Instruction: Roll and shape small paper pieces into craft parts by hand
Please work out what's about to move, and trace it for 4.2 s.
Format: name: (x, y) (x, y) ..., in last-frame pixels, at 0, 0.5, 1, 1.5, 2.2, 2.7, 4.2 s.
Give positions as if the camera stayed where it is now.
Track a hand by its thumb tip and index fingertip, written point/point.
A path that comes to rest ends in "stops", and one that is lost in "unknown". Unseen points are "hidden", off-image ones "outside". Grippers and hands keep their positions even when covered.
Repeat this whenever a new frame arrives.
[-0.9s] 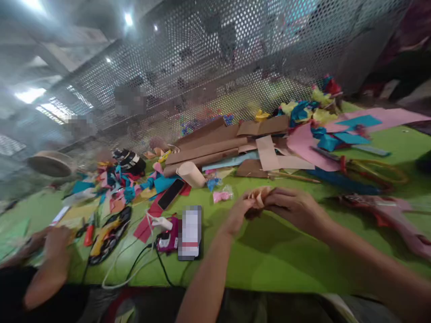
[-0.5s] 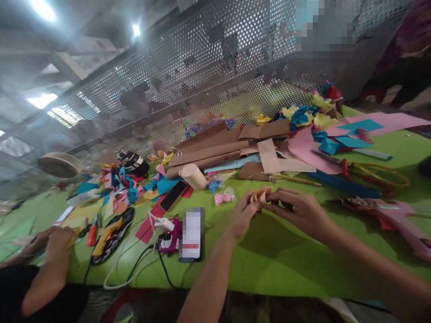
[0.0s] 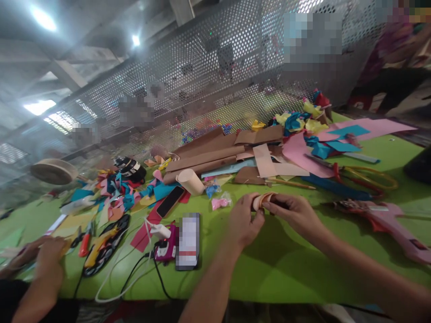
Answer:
right hand: (261, 203)/(261, 211) (260, 205)/(260, 210) (262, 206)/(258, 208) (260, 206)/(256, 207) (268, 202)/(266, 203) (267, 204)/(263, 207) (266, 202)/(262, 204)

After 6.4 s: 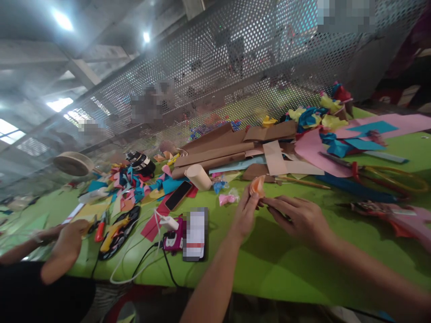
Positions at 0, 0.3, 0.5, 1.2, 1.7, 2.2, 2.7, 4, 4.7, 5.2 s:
peach-orange rolled paper flower piece: (257, 187) (260, 188) (261, 188) (263, 188) (271, 193) (271, 198) (269, 201) (260, 188) stops
left hand: (257, 193)/(259, 182) (258, 192)/(261, 181) (258, 193)/(261, 182) (260, 195)/(261, 177) (269, 202)/(268, 183) (273, 201)/(278, 194) (271, 205)/(276, 197) (255, 192)/(262, 183) stops
right hand: (272, 207)/(256, 200) (272, 207)/(256, 201) (272, 207)/(256, 200) (276, 203)/(262, 197) (278, 200)/(273, 204) (282, 195)/(276, 196) (275, 198)/(268, 199) (270, 205)/(259, 203) (273, 205)/(258, 196) (272, 206)/(256, 198)

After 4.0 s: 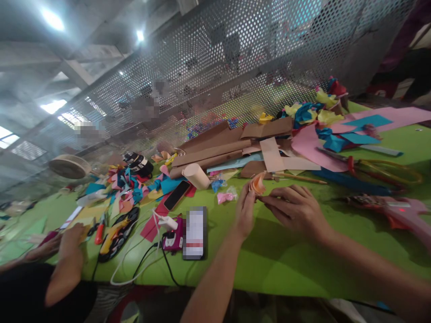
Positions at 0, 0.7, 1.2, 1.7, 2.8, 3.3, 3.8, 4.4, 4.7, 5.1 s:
peach-orange rolled paper flower piece: (257, 186) (257, 185) (257, 185) (259, 185) (270, 191) stops
left hand: (253, 190)/(259, 181) (253, 189)/(259, 181) (253, 190)/(259, 180) (255, 191)/(260, 177) (266, 200)/(271, 183) (265, 201)/(271, 185) (266, 201)/(272, 184) (266, 204)/(272, 186) stops
right hand: (268, 202)/(256, 200) (270, 202)/(256, 194) (269, 203)/(254, 195) (270, 204)/(255, 198) (272, 196)/(270, 199) stops

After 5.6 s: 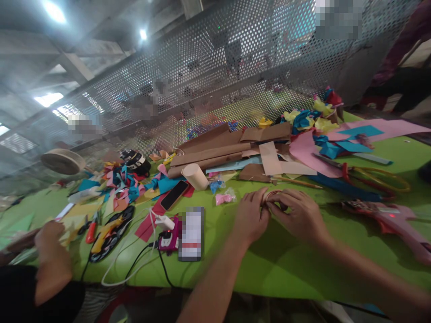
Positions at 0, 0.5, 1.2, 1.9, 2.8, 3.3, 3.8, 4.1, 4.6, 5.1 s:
peach-orange rolled paper flower piece: (268, 196) (268, 194) (258, 188) (257, 187) (259, 188) (257, 185) (257, 184) (257, 187) (265, 191) (269, 193)
left hand: (263, 206)/(267, 189) (262, 202)/(269, 188) (257, 195)/(262, 182) (258, 195)/(261, 182) (258, 196)/(264, 184) (261, 192)/(260, 182) (257, 192)/(255, 181) (258, 191)/(257, 181) (265, 196)/(267, 185) (267, 199)/(271, 184)
right hand: (269, 200)/(267, 203) (270, 199)/(266, 201) (270, 199)/(262, 196) (268, 204)/(257, 200) (271, 207)/(259, 201) (272, 201)/(263, 197) (271, 204)/(259, 199) (268, 206)/(257, 203) (273, 196)/(268, 197) (273, 196)/(270, 200)

